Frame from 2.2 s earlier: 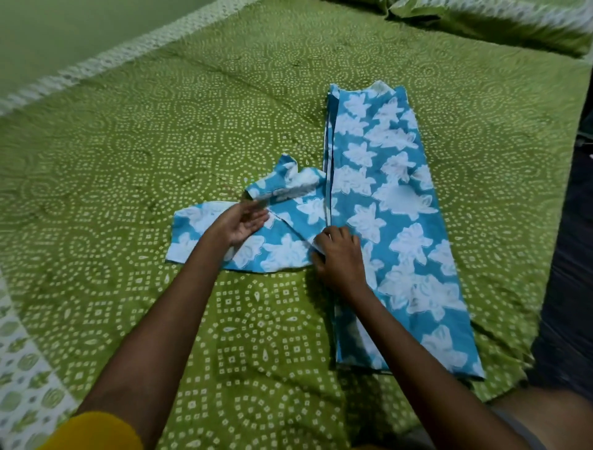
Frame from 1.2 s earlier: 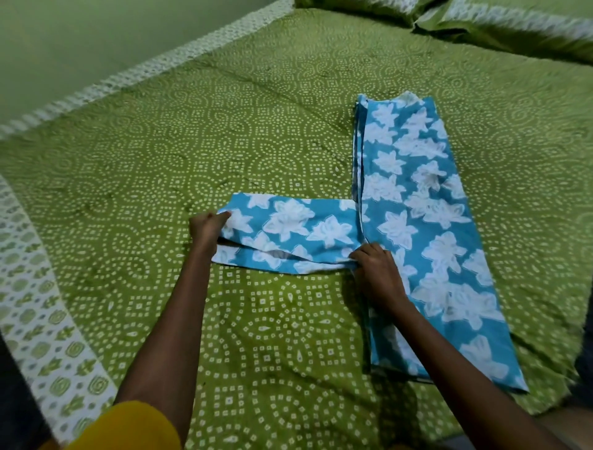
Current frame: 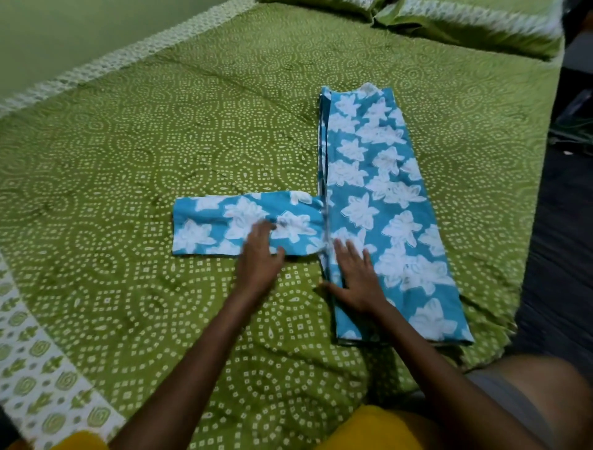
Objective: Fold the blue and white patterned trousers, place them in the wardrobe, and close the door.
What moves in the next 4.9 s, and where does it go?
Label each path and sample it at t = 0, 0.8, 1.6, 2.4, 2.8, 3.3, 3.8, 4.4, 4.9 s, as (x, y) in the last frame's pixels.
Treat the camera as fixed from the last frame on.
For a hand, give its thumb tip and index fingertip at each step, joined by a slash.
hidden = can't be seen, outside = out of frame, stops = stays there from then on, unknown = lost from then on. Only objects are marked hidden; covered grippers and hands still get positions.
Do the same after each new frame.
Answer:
blue and white floral trousers: (378, 213) (379, 234) (373, 221) (375, 227) (370, 224) (361, 225) (367, 237) (376, 239) (381, 238)
left hand: (282, 247)/(276, 227) (348, 353)/(338, 333) (254, 222)/(231, 205) (170, 239)/(169, 249) (174, 227)/(176, 224) (167, 230)/(171, 229) (183, 219)/(192, 218) (350, 249)/(342, 219) (352, 238)/(349, 214)
right hand: (319, 277)/(335, 236) (451, 367)/(435, 360) (350, 235)/(367, 215) (275, 251)/(303, 221) (224, 253)/(226, 227) (146, 277)/(167, 226) (387, 192)/(375, 190) (458, 259)/(445, 249) (489, 267)/(502, 276)

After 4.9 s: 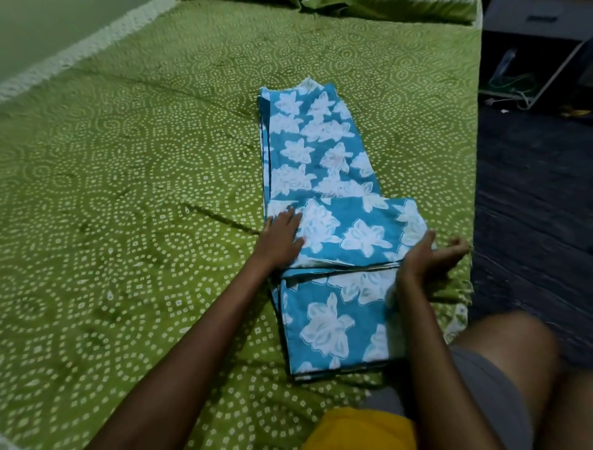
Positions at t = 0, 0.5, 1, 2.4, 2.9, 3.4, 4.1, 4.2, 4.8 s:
blue and white floral trousers: (332, 223) (323, 219) (328, 222) (327, 221) (328, 221) (325, 181) (303, 216) stops
left hand: (303, 228)/(297, 204) (299, 293)/(287, 263) (325, 241)/(309, 216) (320, 237)/(310, 214) (300, 263)/(317, 259) (280, 229)/(291, 235) (251, 278)/(249, 300) (253, 288)/(247, 306) (302, 281)/(309, 250)
right hand: (437, 232)/(452, 238) (301, 232)/(309, 206) (363, 227)/(371, 206) (357, 229)/(362, 207) (416, 319)/(381, 296) (394, 221)/(392, 230) (366, 268)/(368, 277) (362, 284)/(369, 292) (309, 301)/(317, 252)

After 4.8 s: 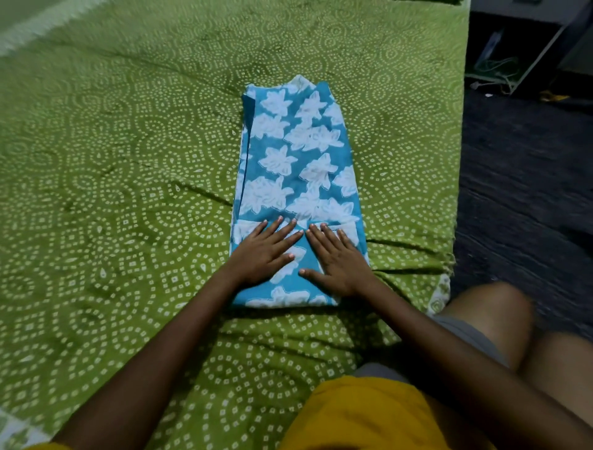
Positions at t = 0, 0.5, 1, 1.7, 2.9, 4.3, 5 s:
blue and white floral trousers: (296, 193) (297, 193) (300, 187) (296, 209) (303, 222) (300, 217) (297, 222)
left hand: (295, 254)/(301, 226) (256, 257)/(266, 255) (257, 224)/(252, 221) (233, 245)/(230, 251) (280, 166)/(258, 154) (304, 152)/(297, 138) (286, 150)/(286, 135)
right hand: (302, 272)/(308, 227) (318, 263)/(320, 268) (347, 228)/(348, 229) (351, 244)/(351, 256) (349, 150)/(346, 142) (290, 157)/(286, 152) (309, 153)/(306, 139)

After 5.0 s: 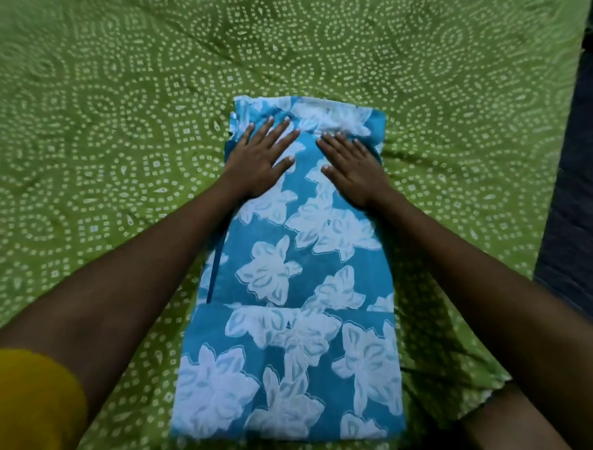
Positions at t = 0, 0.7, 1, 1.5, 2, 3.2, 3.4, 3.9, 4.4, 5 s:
blue and white floral trousers: (298, 260) (297, 288) (297, 287) (305, 215) (290, 264) (290, 281) (289, 297) (295, 289) (292, 278) (292, 275)
left hand: (291, 157)/(294, 130) (257, 279)/(269, 250) (253, 348)/(270, 352) (217, 220)/(241, 234) (197, 294)/(210, 312) (277, 300)/(276, 253) (267, 322)/(266, 296) (218, 270)/(230, 276) (208, 251)/(186, 233) (251, 234)/(220, 209)
right hand: (323, 165)/(322, 139) (338, 338)/(358, 260) (348, 432)/(343, 366) (364, 243)/(363, 240) (379, 278)/(377, 287) (312, 384)/(305, 309) (313, 363)/(317, 342) (376, 230)/(390, 243) (372, 245)/(398, 229) (278, 260)/(298, 217)

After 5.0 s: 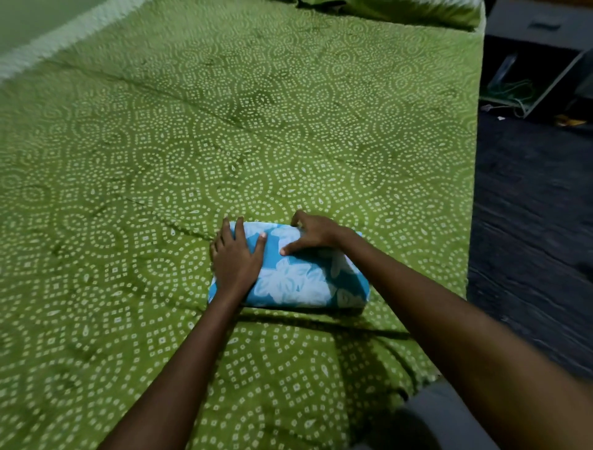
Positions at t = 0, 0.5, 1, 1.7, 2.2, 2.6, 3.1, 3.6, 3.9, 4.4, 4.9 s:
blue and white floral trousers: (292, 267) (368, 240) outside outside outside outside outside outside outside hidden hidden
left hand: (261, 235)/(238, 221) (305, 198)/(280, 184) (519, 179)/(485, 165) outside outside outside outside outside outside unknown
right hand: (281, 252)/(294, 226) (364, 225)/(355, 227) outside outside outside outside outside outside outside unknown

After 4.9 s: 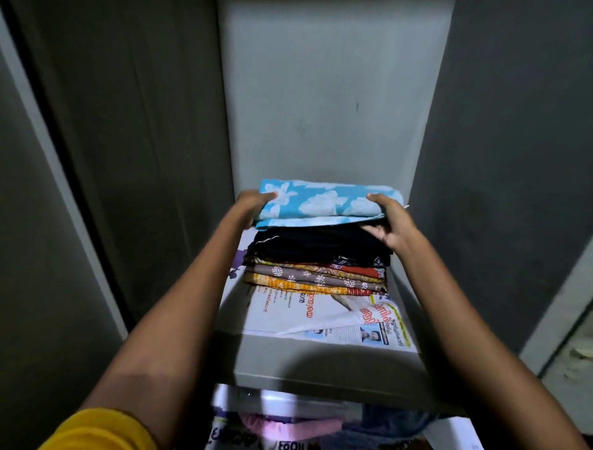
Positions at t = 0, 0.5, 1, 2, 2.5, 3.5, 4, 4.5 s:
blue and white floral trousers: (326, 201) (328, 203) (325, 212) (364, 254) (364, 254) (364, 254) (364, 254) hidden
mirrored metal wardrobe door: (37, 288) (37, 288) (37, 288) (37, 288) (37, 288) outside outside (260, 412)
left hand: (278, 194)/(274, 197) (281, 186)/(259, 175) (314, 209)/(309, 193) (346, 369)/(322, 325) outside unknown
right hand: (363, 195)/(369, 199) (379, 178)/(411, 187) (325, 208)/(335, 194) (361, 375)/(357, 329) outside unknown

